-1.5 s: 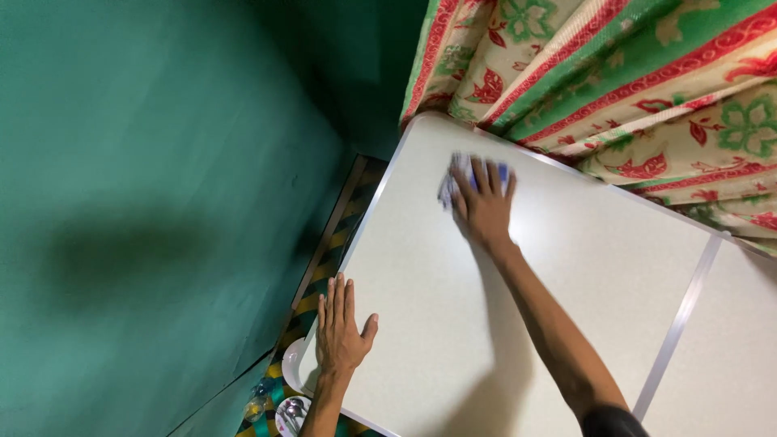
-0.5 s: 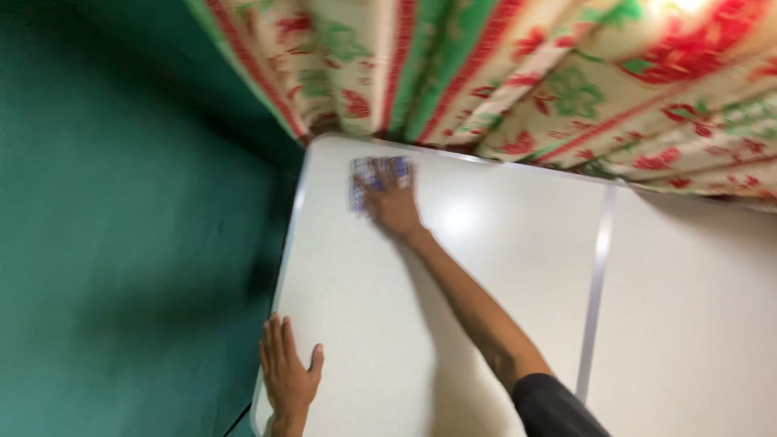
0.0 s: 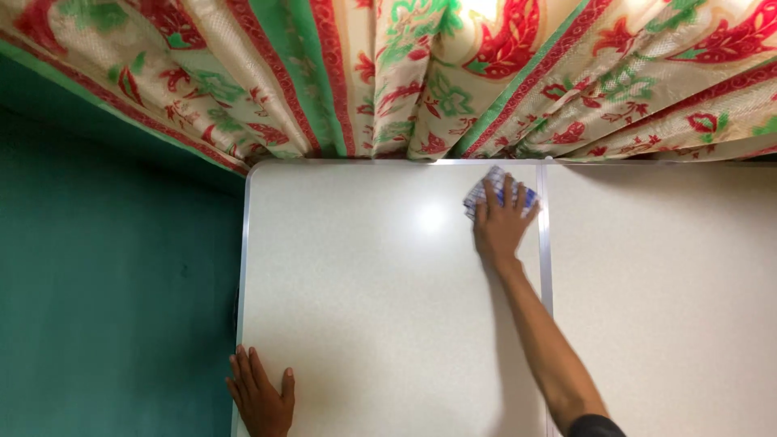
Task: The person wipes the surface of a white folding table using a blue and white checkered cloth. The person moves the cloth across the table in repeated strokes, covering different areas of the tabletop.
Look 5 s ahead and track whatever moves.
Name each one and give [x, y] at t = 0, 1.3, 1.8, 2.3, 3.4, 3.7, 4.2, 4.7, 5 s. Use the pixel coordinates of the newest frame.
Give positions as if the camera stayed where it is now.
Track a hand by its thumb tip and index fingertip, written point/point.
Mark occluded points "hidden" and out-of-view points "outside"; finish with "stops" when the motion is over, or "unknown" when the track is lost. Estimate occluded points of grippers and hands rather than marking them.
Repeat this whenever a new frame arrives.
blue and white checkered cloth: [500, 198] [531, 305] [410, 284] [482, 237] [511, 296] [486, 316] [518, 292] [533, 425] [503, 372]
left hand: [290, 370]/[252, 350] [336, 349]/[309, 323] [339, 398]/[306, 378] [337, 402]/[304, 379] [350, 409]/[307, 387] [354, 414]/[306, 390] outside/[318, 414] outside outside
right hand: [478, 200]/[487, 178] [513, 321]/[512, 291] [391, 306]/[381, 277] [459, 253]/[464, 220] [490, 309]/[485, 281] [464, 330]/[457, 302] [496, 302]/[495, 275] outside/[503, 409] [476, 384]/[479, 352]

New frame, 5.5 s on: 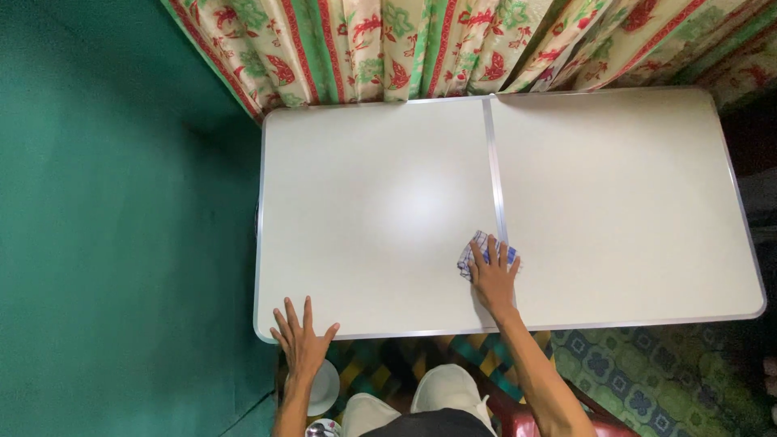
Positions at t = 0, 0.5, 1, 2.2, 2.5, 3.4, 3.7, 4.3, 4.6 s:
blue and white checkered cloth: [487, 257] [473, 310] [402, 305] [474, 294] [405, 302] [375, 326] [457, 312] [387, 331] [341, 285]
left hand: [340, 327]/[307, 298] [336, 331]/[305, 301] [332, 334]/[299, 305] [316, 327]/[283, 304] [314, 328]/[280, 304] [307, 335]/[275, 313] [270, 351]/[250, 331] [249, 369]/[244, 344] [249, 362]/[245, 344]
right hand: [469, 262]/[474, 240] [455, 319]/[459, 294] [385, 320]/[384, 294] [457, 302]/[463, 280] [393, 314]/[391, 289] [361, 342]/[352, 320] [440, 311]/[451, 292] [373, 346]/[373, 318] [325, 298]/[320, 278]

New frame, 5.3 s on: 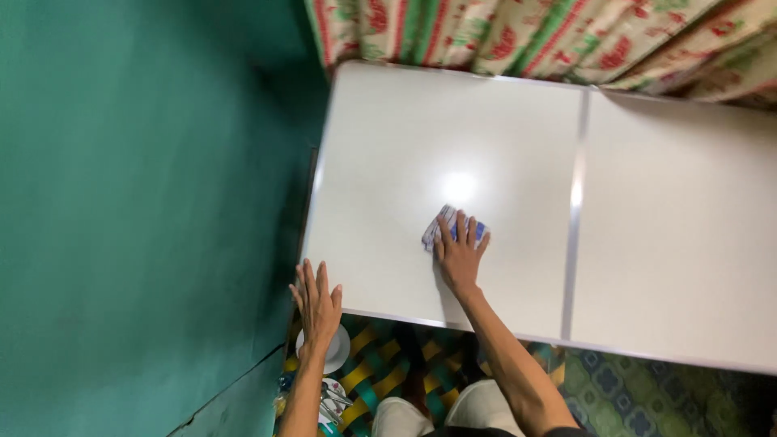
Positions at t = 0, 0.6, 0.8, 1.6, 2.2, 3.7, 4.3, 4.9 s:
blue and white checkered cloth: [454, 231] [563, 257] [539, 240] [571, 168] [598, 148] [598, 86] [622, 77] [568, 161]
left hand: [339, 285]/[324, 262] [386, 274]/[354, 246] [421, 266]/[393, 237] [458, 236]/[432, 217] [461, 218]/[435, 203] stops
right hand: [436, 240]/[438, 216] [542, 265]/[550, 240] [516, 248]/[522, 222] [552, 181]/[553, 158] [579, 160]/[576, 142] [583, 94]/[581, 75] [601, 84]/[607, 64] [557, 173]/[551, 162]

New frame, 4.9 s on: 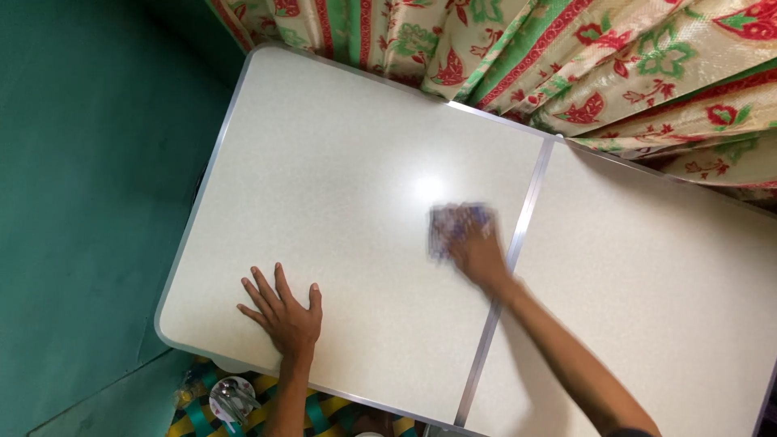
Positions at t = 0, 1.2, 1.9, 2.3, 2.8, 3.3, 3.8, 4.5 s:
blue and white checkered cloth: [460, 231] [398, 314] [376, 325] [434, 274] [366, 356] [232, 366] [287, 267] [297, 235]
left hand: [315, 285]/[277, 265] [307, 290]/[272, 270] [302, 296]/[265, 276] [289, 304]/[251, 283] [175, 334]/[145, 309] [152, 351]/[120, 323] [147, 357]/[117, 329] [147, 356]/[115, 328]
right hand: [446, 244]/[443, 230] [390, 342]/[374, 321] [361, 348]/[346, 325] [412, 278]/[415, 255] [344, 366]/[343, 340] [208, 389]/[196, 363] [266, 274]/[268, 249] [277, 239]/[281, 216]

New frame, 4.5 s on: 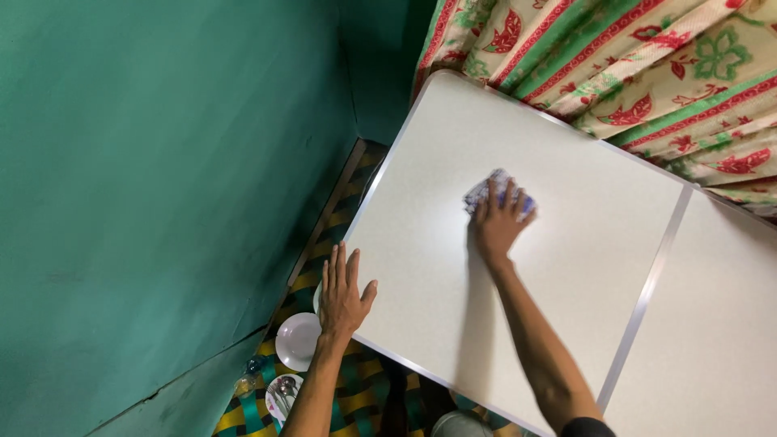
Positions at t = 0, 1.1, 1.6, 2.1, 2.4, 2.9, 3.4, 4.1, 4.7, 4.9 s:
blue and white checkered cloth: [499, 198] [416, 229] [400, 190] [473, 111] [405, 208] [448, 87] [509, 121] [582, 163] [586, 199] [542, 165]
left hand: [374, 279]/[356, 250] [374, 275]/[346, 238] [376, 267]/[351, 237] [381, 249]/[360, 221] [387, 255]/[362, 222] [392, 245]/[366, 212] [389, 240]/[364, 208] [392, 235]/[365, 204] [410, 221]/[397, 188] [412, 220]/[398, 185]
right hand: [478, 200]/[487, 179] [410, 256]/[397, 231] [388, 212]/[379, 184] [452, 121]/[451, 95] [399, 232]/[383, 210] [423, 107]/[425, 75] [485, 132]/[493, 102] [553, 165]/[573, 141] [557, 203]/[569, 181] [516, 169]/[525, 147]

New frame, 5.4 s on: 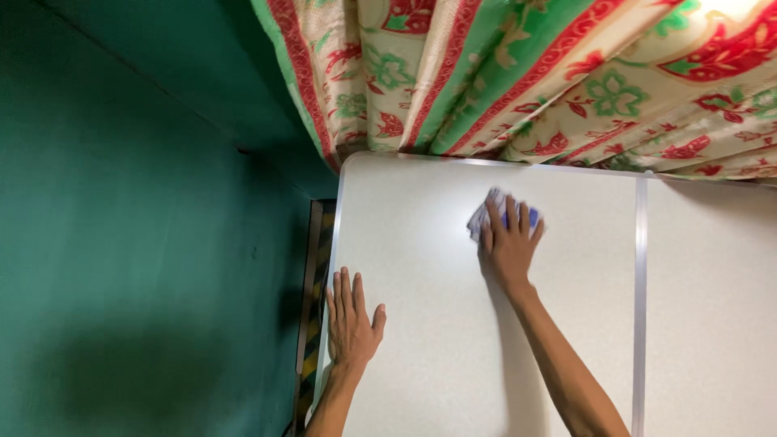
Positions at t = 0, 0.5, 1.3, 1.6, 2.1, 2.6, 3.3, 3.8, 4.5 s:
blue and white checkered cloth: [503, 216] [414, 236] [574, 203] [517, 198] [607, 202] [605, 374] [641, 401] [618, 305] [613, 299]
left hand: [383, 306]/[356, 274] [384, 308]/[357, 275] [387, 314]/[360, 281] [390, 316]/[366, 283] [389, 312]/[366, 281] [423, 355]/[400, 328] [451, 387]/[423, 357] [460, 410]/[436, 380] [468, 415]/[439, 387]
right hand: [482, 225]/[489, 199] [397, 252]/[392, 224] [554, 206]/[566, 183] [493, 201]/[502, 183] [586, 205]/[587, 183] [585, 393]/[576, 362] [615, 415]/[613, 381] [596, 313]/[595, 287] [594, 311]/[589, 284]

